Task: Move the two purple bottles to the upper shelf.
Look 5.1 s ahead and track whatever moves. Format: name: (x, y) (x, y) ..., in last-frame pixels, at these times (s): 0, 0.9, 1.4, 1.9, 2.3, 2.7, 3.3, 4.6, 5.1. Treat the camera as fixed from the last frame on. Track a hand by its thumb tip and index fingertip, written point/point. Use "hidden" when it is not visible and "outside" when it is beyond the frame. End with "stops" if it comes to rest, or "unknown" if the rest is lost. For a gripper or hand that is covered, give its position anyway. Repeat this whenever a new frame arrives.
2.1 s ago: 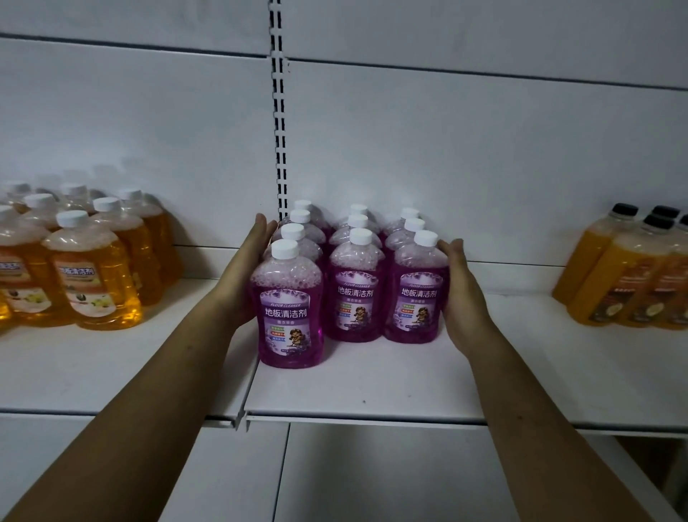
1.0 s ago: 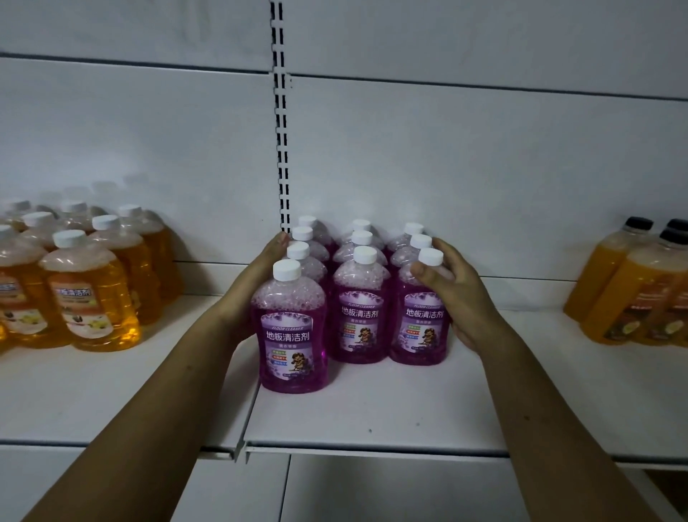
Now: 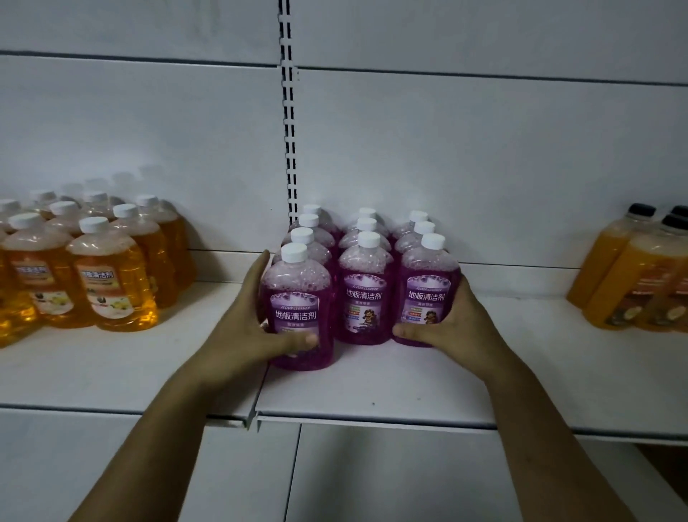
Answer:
left hand: (317, 346)/(282, 253) (326, 349)/(285, 257) (279, 196)/(278, 179) (290, 218)/(292, 194) (287, 220)/(303, 215) (283, 210)/(300, 212) (276, 241)/(312, 252) (314, 355)/(290, 254) (312, 356)/(288, 253)
right hand: (395, 335)/(427, 266) (385, 322)/(441, 266) (401, 223)/(408, 200) (374, 242)/(356, 219) (376, 242)/(354, 226) (378, 239)/(355, 217) (401, 304)/(415, 268) (405, 340)/(415, 287) (402, 343)/(414, 283)

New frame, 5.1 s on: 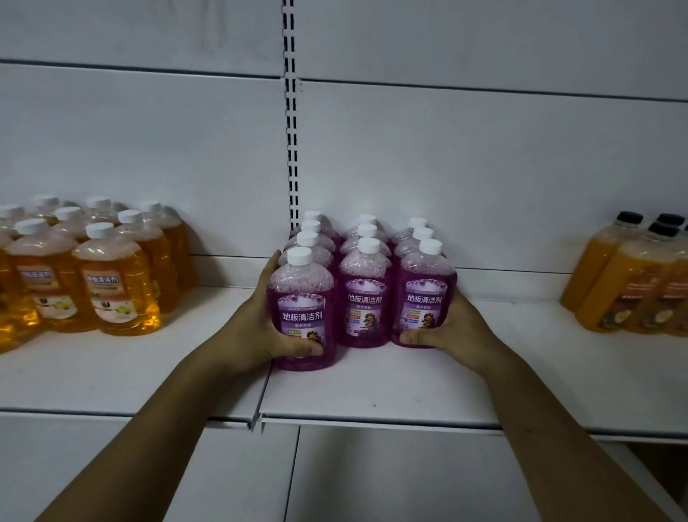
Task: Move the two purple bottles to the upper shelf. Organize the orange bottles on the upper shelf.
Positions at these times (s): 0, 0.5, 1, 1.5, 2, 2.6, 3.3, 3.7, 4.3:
left hand: (315, 358)/(291, 257) (322, 354)/(294, 263) (321, 355)/(297, 269) (274, 236)/(306, 243) (272, 240)/(306, 247) (322, 345)/(286, 253) (316, 341)/(282, 247) (376, 419)/(326, 298) outside
right hand: (401, 345)/(413, 287) (405, 333)/(417, 293) (406, 333)/(416, 295) (407, 275)/(422, 248) (404, 284)/(420, 251) (394, 318)/(419, 274) (426, 342)/(473, 282) (473, 428)/(510, 337) outside

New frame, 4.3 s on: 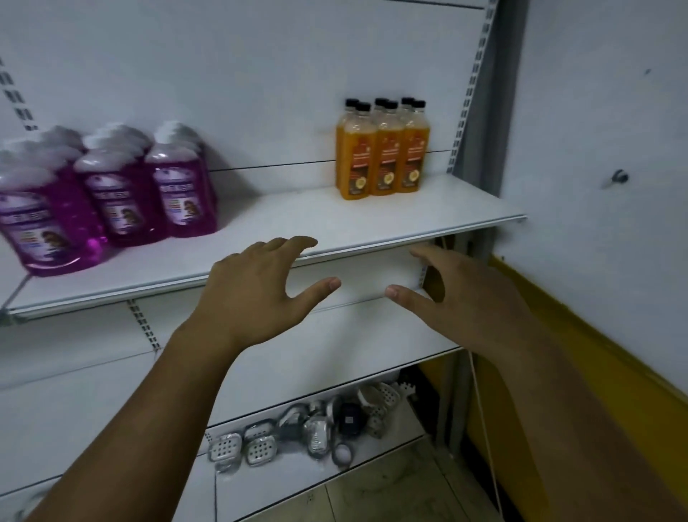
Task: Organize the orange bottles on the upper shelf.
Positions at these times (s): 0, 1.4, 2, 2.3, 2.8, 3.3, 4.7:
left hand: (338, 277)/(317, 239) (382, 153)/(332, 131) (381, 157)/(350, 132) (381, 153)/(347, 131) (375, 159)/(347, 134) (376, 158)/(345, 134) (373, 129)/(339, 111)
right hand: (388, 285)/(409, 244) (401, 140)/(412, 119) (395, 157)/(409, 133) (394, 157)/(408, 135) (396, 161)/(408, 135) (397, 162)/(410, 135) (409, 136)/(414, 117)

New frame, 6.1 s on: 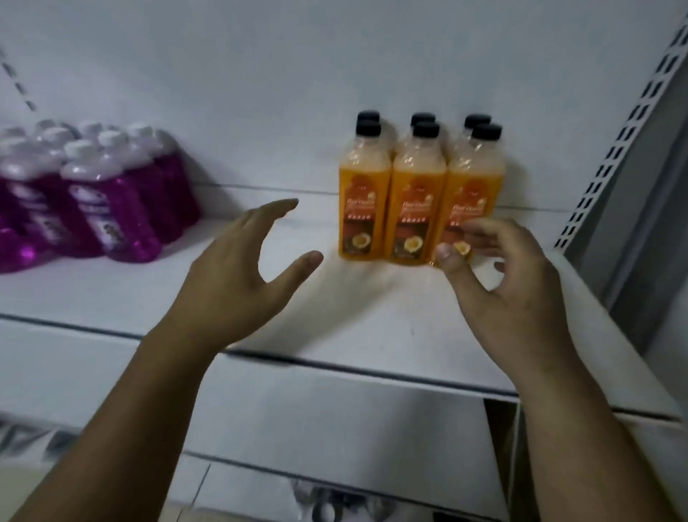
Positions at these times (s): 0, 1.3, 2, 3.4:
left hand: (318, 254)/(295, 201) outside outside outside
right hand: (443, 246)/(460, 227) outside outside outside

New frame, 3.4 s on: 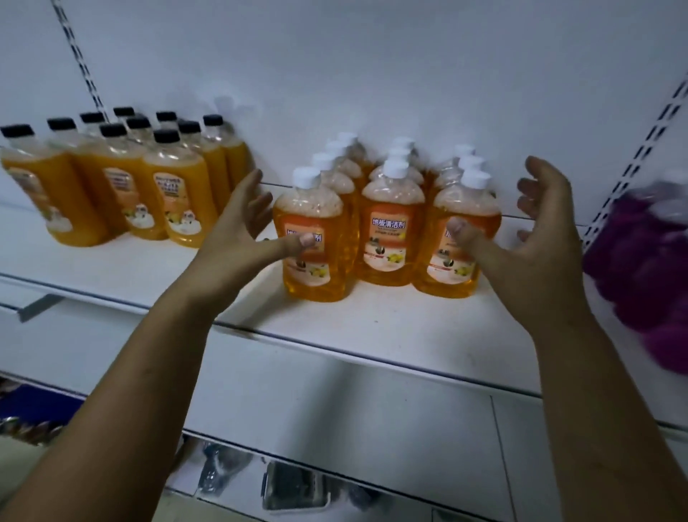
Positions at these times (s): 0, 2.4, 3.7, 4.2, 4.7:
left hand: (316, 243)/(266, 169) (298, 148)/(325, 164) (333, 269)/(301, 186) (264, 146)/(295, 156) (299, 155)/(329, 186)
right hand: (455, 224)/(523, 162) (454, 195)/(468, 181) (429, 238)/(465, 193) (430, 236)/(458, 200) (428, 239)/(457, 201)

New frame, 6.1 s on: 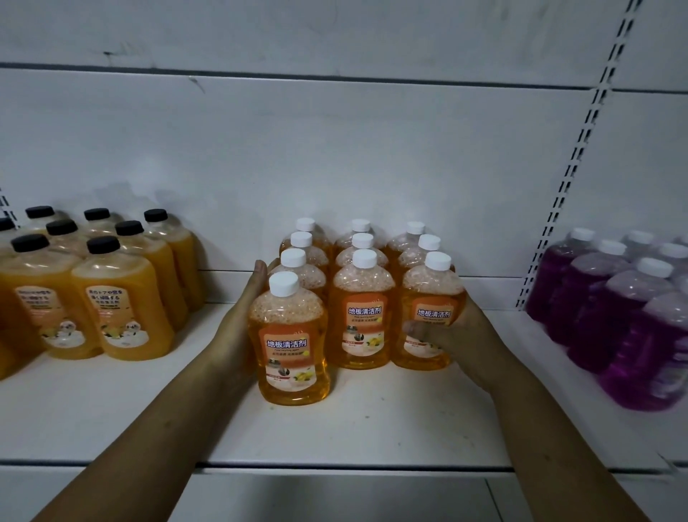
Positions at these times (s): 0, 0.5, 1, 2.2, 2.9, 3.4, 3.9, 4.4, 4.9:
left hand: (259, 269)/(303, 271) (257, 268)/(303, 272) (267, 262)/(296, 270) (317, 361)/(275, 265) (291, 342)/(256, 245) (230, 392)/(202, 297) outside unknown
right hand: (408, 326)/(421, 272) (410, 325)/(422, 274) (410, 320)/(420, 275) (404, 332)/(430, 266) (424, 312)/(453, 248) (411, 378)/(455, 295) outside/(266, 473) unknown

